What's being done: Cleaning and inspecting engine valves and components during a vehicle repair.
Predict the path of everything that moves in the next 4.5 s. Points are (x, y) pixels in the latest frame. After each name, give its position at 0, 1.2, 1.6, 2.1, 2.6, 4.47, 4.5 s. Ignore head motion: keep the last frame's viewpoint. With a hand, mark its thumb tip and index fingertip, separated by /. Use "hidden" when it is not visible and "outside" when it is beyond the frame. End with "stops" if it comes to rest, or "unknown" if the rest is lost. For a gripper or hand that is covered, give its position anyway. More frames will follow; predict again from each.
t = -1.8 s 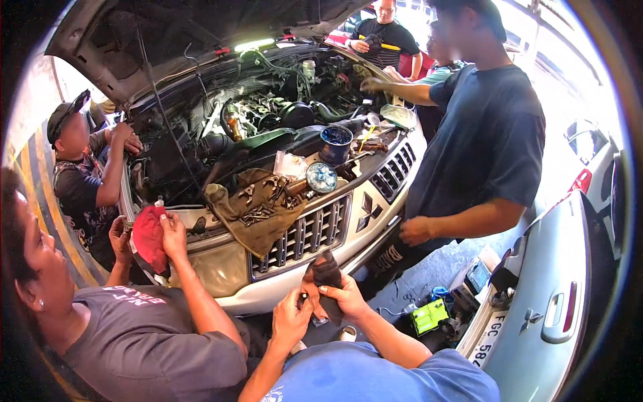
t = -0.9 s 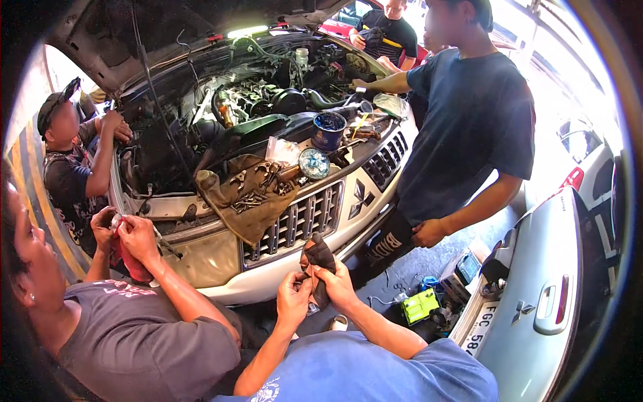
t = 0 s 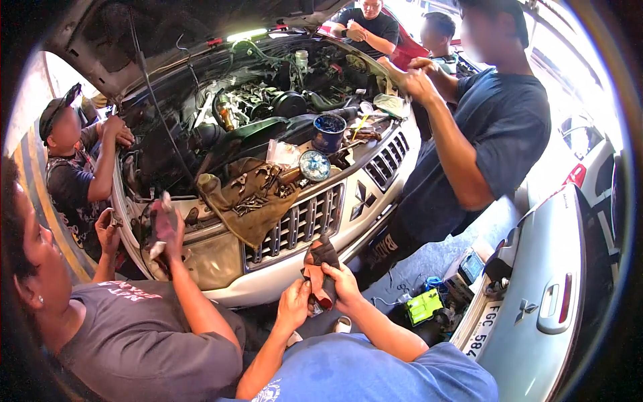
black, red and orange rag: (321, 271) (326, 272) (342, 261) (320, 274) (351, 260) (322, 284) (322, 286)
forked metal injector clamp: hidden hidden (318, 277) (311, 288) (310, 273) hidden hidden
left hand: (308, 284)/(310, 289) (312, 282)/(322, 283) (311, 281)/(315, 282) (314, 291)/(308, 297) (301, 277)/(312, 283) (315, 297)/(316, 295) (316, 299)/(317, 298)
right hand: (323, 266)/(316, 259) (323, 280)/(318, 267) (344, 262)/(338, 256) (320, 280)/(324, 272) (348, 252)/(341, 254) (325, 284)/(320, 276) (321, 289)/(317, 280)

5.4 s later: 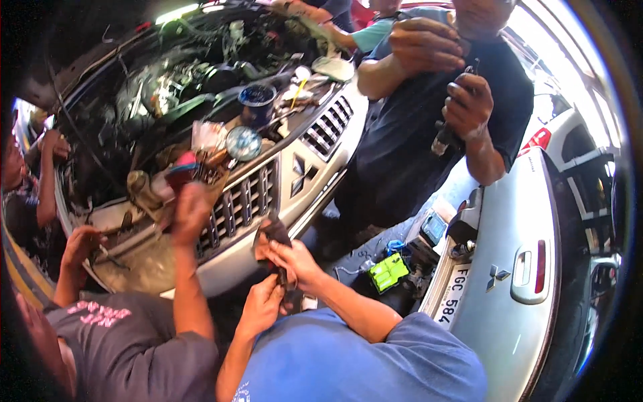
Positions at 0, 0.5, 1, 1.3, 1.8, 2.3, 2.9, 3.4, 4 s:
black, red and orange rag: (276, 253) (294, 248) (276, 235) (246, 247) (246, 220) (262, 157) (258, 149) (250, 158) (262, 159)
left hand: (281, 285)/(290, 287) (262, 267)/(272, 272) (283, 274)/(281, 272) (244, 265)/(238, 250) (235, 284)/(234, 266) (223, 184)/(223, 186) (253, 242)/(248, 224) (254, 174)/(232, 158) (254, 175)/(234, 159)
right hand: (273, 239)/(264, 243) (298, 231)/(280, 234) (271, 224)/(264, 226) (237, 253)/(233, 240) (245, 193)/(237, 195) (259, 144)/(249, 140) (262, 132)/(241, 141) (251, 142)/(238, 159) (254, 150)/(241, 164)

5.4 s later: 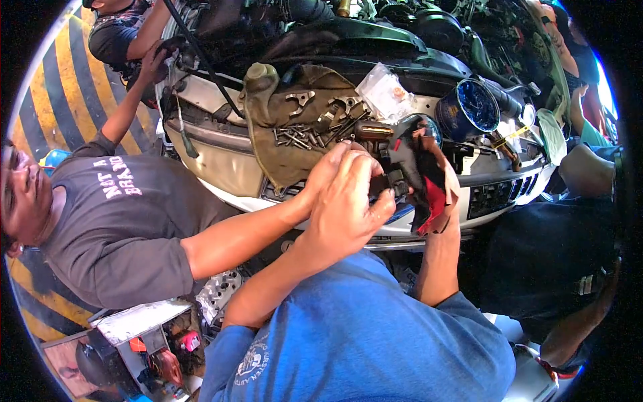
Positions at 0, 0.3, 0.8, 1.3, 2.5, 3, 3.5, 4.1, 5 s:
black, red and orange rag: (426, 176) (438, 176) (433, 174) (431, 171) (438, 172) (442, 178) stops
forked metal injector clamp: (390, 184) (338, 138) (295, 119) (296, 128) (302, 127) stops
left hand: (386, 193)/(375, 166) (336, 143)/(326, 135) (297, 126)/(286, 123) (302, 131)/(293, 125) (391, 268)/(402, 249) (380, 260)/(384, 246) (290, 257)/(288, 248) (315, 197)/(313, 188) (314, 145)/(334, 128)
right hand: (429, 152)/(414, 139) (444, 154)/(431, 136) (456, 179)/(438, 145) (452, 160)/(429, 138) (459, 153)/(429, 139) (473, 175)/(439, 143) (461, 158)/(433, 143) (467, 166)/(434, 144) (461, 158)/(434, 146)

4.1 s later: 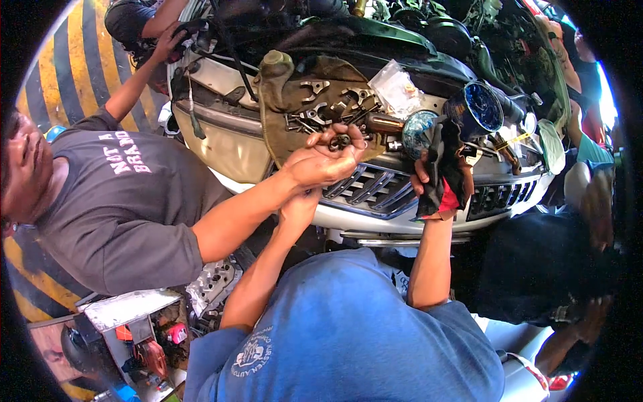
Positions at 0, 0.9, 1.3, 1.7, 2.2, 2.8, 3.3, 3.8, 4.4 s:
black, red and orange rag: (443, 173) (445, 172) (449, 152) (411, 186) (360, 227) (345, 263) (316, 244) (305, 259) (310, 247)
steel bolt: hidden hidden (299, 137) hidden hidden hidden (305, 222) (292, 217) (295, 207)
left hand: (319, 186)/(318, 177) (327, 129)/(348, 114) (301, 143)/(295, 139) (324, 185)/(318, 175) (355, 217)/(349, 213) (556, 94)/(552, 90) (295, 218)/(300, 207) (289, 227)/(289, 212) (290, 228)/(285, 206)
right hand: (470, 162)/(439, 139) (464, 155)/(439, 141) (456, 166)/(436, 146) (392, 204)/(387, 184) (375, 189)/(376, 172) (354, 218)/(352, 199) (320, 236)/(319, 211) (303, 236)/(295, 221) (309, 218)/(302, 222)

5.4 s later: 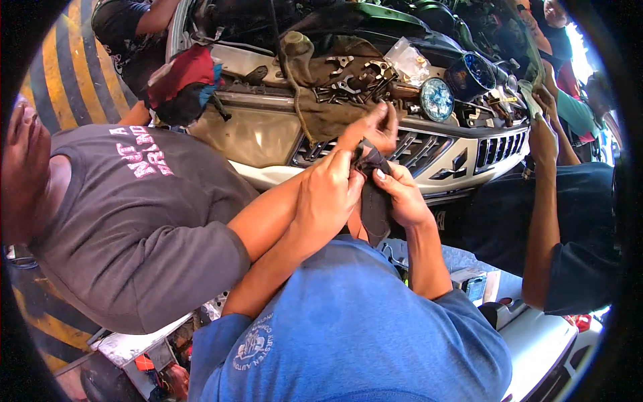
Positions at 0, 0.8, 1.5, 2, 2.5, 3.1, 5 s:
black, red and orange rag: (370, 193) (381, 166) (377, 166) (413, 156) (448, 149) (431, 161) (393, 180)
steel bolt: hidden hidden hidden hidden hidden (333, 93) (383, 139)
left hand: (352, 169)/(351, 157) (371, 171)/(377, 172) (364, 162)/(369, 163) (323, 107)/(322, 102) (320, 101)/(317, 90) (330, 94)/(327, 85) (387, 150)/(383, 148)
right hand: (375, 172)/(361, 166) (390, 133)/(381, 121) (390, 134)/(373, 133) (427, 127)/(413, 129) (466, 126)/(444, 116) (439, 134)/(419, 125) (392, 143)/(379, 139)

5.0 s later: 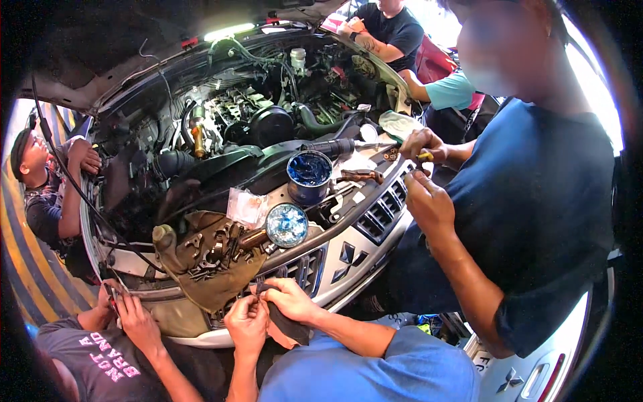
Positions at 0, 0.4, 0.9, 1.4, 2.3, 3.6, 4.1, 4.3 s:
black, red and orange rag: (283, 320) (274, 323) (278, 331) (304, 302) (282, 335) (274, 347) (285, 350) (289, 351)
steel bolt: (255, 293) (247, 300) (255, 302) (252, 308) hidden (257, 319) (251, 333) (257, 330)
left hand: (262, 302)/(259, 302) (247, 304)/(252, 306) (257, 305)/(260, 309) (253, 312)/(249, 305) (280, 324)/(268, 317) (260, 335)/(248, 315) (249, 345)/(244, 337) (260, 346)/(253, 337)
right hand: (264, 293)/(255, 292) (255, 304)/(254, 293) (263, 301)/(260, 298) (296, 264)/(280, 270) (271, 308)/(267, 314) (267, 319)/(260, 315) (267, 322)/(255, 321) (265, 317)/(253, 319)

